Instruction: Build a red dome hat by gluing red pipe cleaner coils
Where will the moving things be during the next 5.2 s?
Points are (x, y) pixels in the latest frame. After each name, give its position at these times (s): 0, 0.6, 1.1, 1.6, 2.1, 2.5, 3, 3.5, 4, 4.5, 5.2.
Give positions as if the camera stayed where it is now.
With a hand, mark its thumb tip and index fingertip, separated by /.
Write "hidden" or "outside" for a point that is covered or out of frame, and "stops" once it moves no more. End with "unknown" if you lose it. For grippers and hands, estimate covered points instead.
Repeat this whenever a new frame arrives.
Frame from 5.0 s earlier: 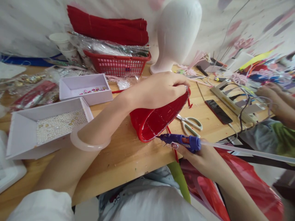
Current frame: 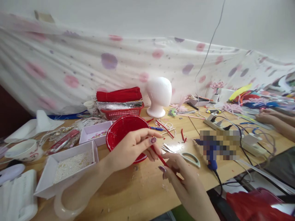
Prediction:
red dome hat: (127, 134) (127, 134) (127, 134) (134, 144) (128, 143) (127, 141) (128, 142) (128, 142) (128, 141) (128, 142) (130, 140)
long red pipe cleaner: (163, 161) (183, 152) (183, 173) (203, 160) (165, 169) (159, 173) (160, 175) (161, 176) (168, 176) (163, 171) (163, 173)
left hand: (158, 136)/(162, 138) (83, 106)/(81, 105) (112, 113)/(110, 106) (137, 119)/(142, 117) (145, 122)/(152, 123) stops
right hand: (163, 166)/(159, 163) (181, 157)/(181, 143) (190, 155)/(189, 142) (196, 142)/(176, 154) (150, 149)/(144, 149) (147, 150)/(142, 149) (146, 151)/(141, 150) (147, 153)/(143, 153) (144, 154)/(140, 156) (147, 149)/(141, 151) (147, 149)/(142, 152)

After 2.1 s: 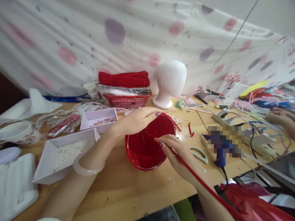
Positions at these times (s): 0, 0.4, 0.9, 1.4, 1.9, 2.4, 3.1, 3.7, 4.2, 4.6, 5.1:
red dome hat: (148, 140) (146, 137) (147, 138) (147, 137) (147, 137) (147, 137) (150, 135) (152, 132) (149, 132) (147, 133) (145, 134)
long red pipe cleaner: (194, 174) (179, 175) (179, 177) (178, 177) (186, 177) (185, 175) (181, 176) (180, 173) (180, 170) (177, 172) (173, 171)
right hand: (162, 143)/(154, 141) (156, 143)/(150, 141) (155, 144)/(148, 141) (155, 145)/(150, 144) (151, 146)/(146, 147) (156, 141)/(149, 143) (155, 142)/(149, 144) (151, 143)/(146, 147) stops

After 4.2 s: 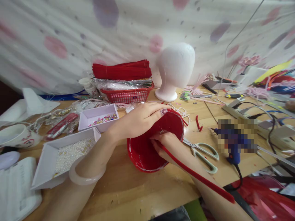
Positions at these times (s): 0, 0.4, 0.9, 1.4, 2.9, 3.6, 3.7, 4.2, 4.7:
long red pipe cleaner: (189, 171) (185, 173) (181, 172) (182, 168) (181, 154) (186, 154) (188, 154) (184, 150) (182, 156)
right hand: (155, 141)/(151, 147) (155, 141)/(151, 147) (156, 143)/(151, 146) (153, 143)/(148, 146) (160, 145)/(156, 152) (157, 148)/(155, 147) (161, 148)/(158, 149) (160, 148)/(156, 150) (161, 154)/(158, 156)

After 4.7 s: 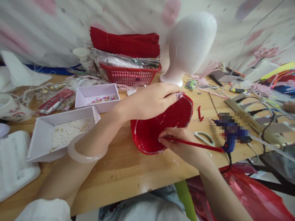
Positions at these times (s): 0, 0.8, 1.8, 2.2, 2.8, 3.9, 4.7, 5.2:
long red pipe cleaner: (184, 142) (185, 151) (186, 163) (178, 164) (174, 171) stops
left hand: (177, 94)/(186, 96) (178, 94)/(187, 98) (180, 95)/(187, 101) (180, 95)/(190, 99) (184, 98)/(193, 97) (181, 101)/(194, 106) stops
right hand: (162, 139)/(159, 140) (166, 143)/(163, 148) (169, 153)/(165, 154) (167, 153)/(163, 157) (172, 136)/(161, 137) (160, 134)/(153, 140) stops

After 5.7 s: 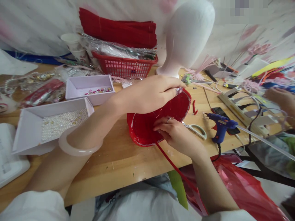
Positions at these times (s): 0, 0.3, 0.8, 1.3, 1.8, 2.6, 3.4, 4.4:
left hand: (178, 91)/(185, 101) (175, 87)/(186, 90) (178, 83)/(185, 87) (176, 84)/(185, 87) (176, 84)/(184, 85) (176, 84)/(183, 87) (175, 85)/(182, 90) (175, 87)/(185, 89)
right hand: (161, 129)/(151, 132) (160, 123)/(151, 122) (153, 114)/(146, 114) (153, 115)/(144, 114) (152, 115)/(142, 115) (154, 121)/(148, 121) (155, 122)/(146, 122) (156, 127)/(146, 129)

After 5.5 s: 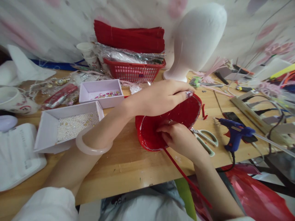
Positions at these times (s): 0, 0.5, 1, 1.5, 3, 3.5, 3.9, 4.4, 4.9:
red dome hat: (166, 121) (167, 121) (169, 121) (170, 121) (168, 122) (167, 122) (178, 118) (178, 118) (160, 104)
left hand: (187, 92)/(197, 96) (185, 93)/(197, 96) (188, 93)/(199, 96) (188, 93)/(200, 97) (187, 96)/(197, 105) (187, 93)/(199, 97) (201, 112)/(198, 115) (203, 128)/(198, 141) (152, 62)/(149, 69)
right hand: (165, 132)/(155, 134) (169, 133)/(158, 132) (170, 141)/(159, 142) (168, 141)/(158, 144) (170, 145)/(159, 148) (180, 134)/(171, 130) (204, 128)/(185, 125) (230, 136)/(205, 134) (183, 113)/(179, 110)

